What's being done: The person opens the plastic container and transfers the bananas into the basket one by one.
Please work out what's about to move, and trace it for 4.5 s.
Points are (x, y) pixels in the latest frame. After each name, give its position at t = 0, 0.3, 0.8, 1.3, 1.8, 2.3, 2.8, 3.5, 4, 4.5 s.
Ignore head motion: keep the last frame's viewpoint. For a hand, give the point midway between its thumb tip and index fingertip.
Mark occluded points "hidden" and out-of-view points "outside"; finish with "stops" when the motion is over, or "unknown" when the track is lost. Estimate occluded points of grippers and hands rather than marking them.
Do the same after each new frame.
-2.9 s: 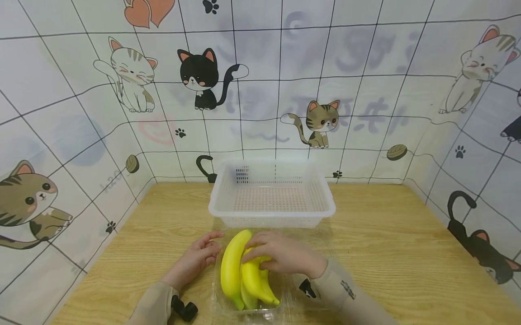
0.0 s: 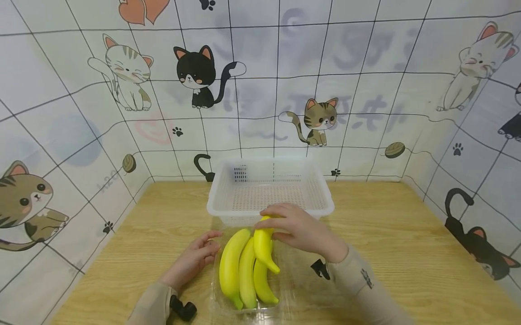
small yellow banana: (262, 245) (261, 239) (259, 231) (257, 221) (255, 214) (254, 211) (251, 205) (246, 197) (243, 190) (239, 189)
right hand: (268, 233) (268, 227) (266, 220) (264, 211) (262, 203) (260, 202) (258, 197) (252, 191) (249, 184) (245, 185)

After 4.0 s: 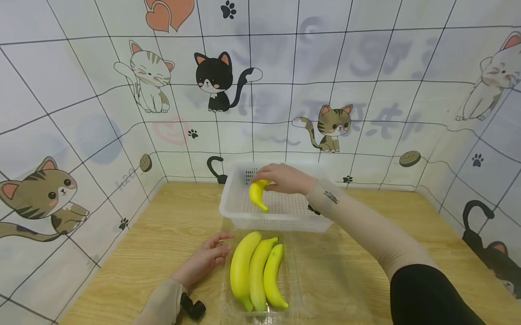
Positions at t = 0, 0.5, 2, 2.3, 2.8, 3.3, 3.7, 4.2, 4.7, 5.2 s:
small yellow banana: (256, 193) (251, 192) (245, 197) (247, 199) (248, 201) (247, 204) (248, 207) (251, 207) (251, 206) (248, 204)
right hand: (262, 187) (258, 188) (252, 194) (253, 196) (254, 197) (253, 201) (254, 204) (256, 204) (263, 203) (264, 209)

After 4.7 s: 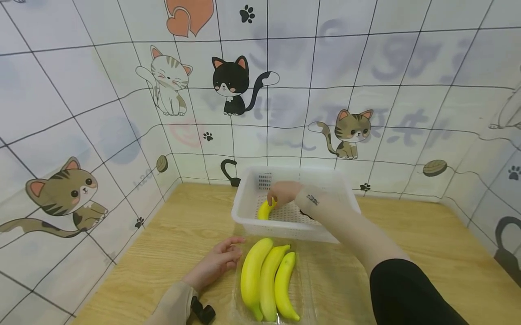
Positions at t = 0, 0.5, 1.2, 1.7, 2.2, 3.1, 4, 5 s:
small yellow banana: (264, 211) (260, 209) (257, 203) stops
right hand: (276, 208) (277, 214) (273, 216) (270, 205) (264, 212) (254, 271) stops

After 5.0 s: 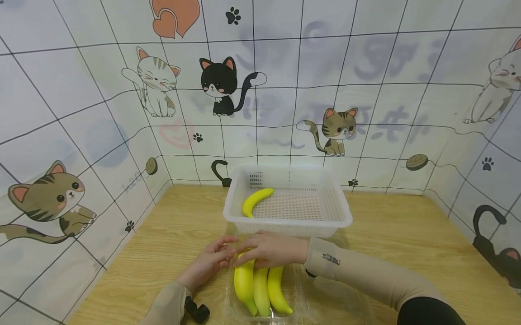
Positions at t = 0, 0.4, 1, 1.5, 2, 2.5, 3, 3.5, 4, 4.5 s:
large yellow banana: (243, 275) (243, 275) (245, 275) (244, 275) (244, 274) (246, 272) (249, 272) (251, 272) (252, 268) (253, 258)
right hand: (248, 267) (248, 266) (248, 265) (248, 265) (250, 263) (251, 262) (255, 261) (257, 259) (257, 255) (258, 245)

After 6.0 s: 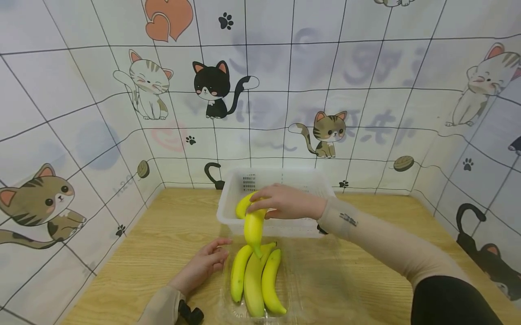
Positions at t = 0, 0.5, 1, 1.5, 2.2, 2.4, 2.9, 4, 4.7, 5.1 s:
large yellow banana: (254, 227) (254, 219) (254, 214) (254, 209) (254, 203) (254, 201) (251, 200) (250, 203) (250, 207) (251, 211)
right hand: (260, 216) (262, 209) (262, 204) (261, 199) (262, 196) (262, 194) (260, 193) (257, 198) (258, 202) (257, 206)

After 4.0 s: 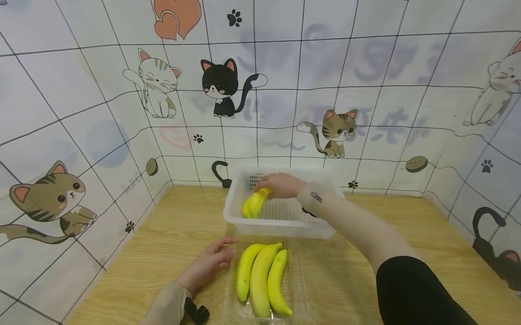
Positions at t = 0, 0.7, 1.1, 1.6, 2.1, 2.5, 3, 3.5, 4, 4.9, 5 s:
large yellow banana: (256, 202) (257, 207) (258, 210) (263, 211) (262, 212) (260, 211) (262, 208) stops
right hand: (264, 197) (265, 202) (264, 206) (264, 205) (266, 207) (267, 206) (269, 197) (263, 202) (261, 235) (275, 279) (276, 280)

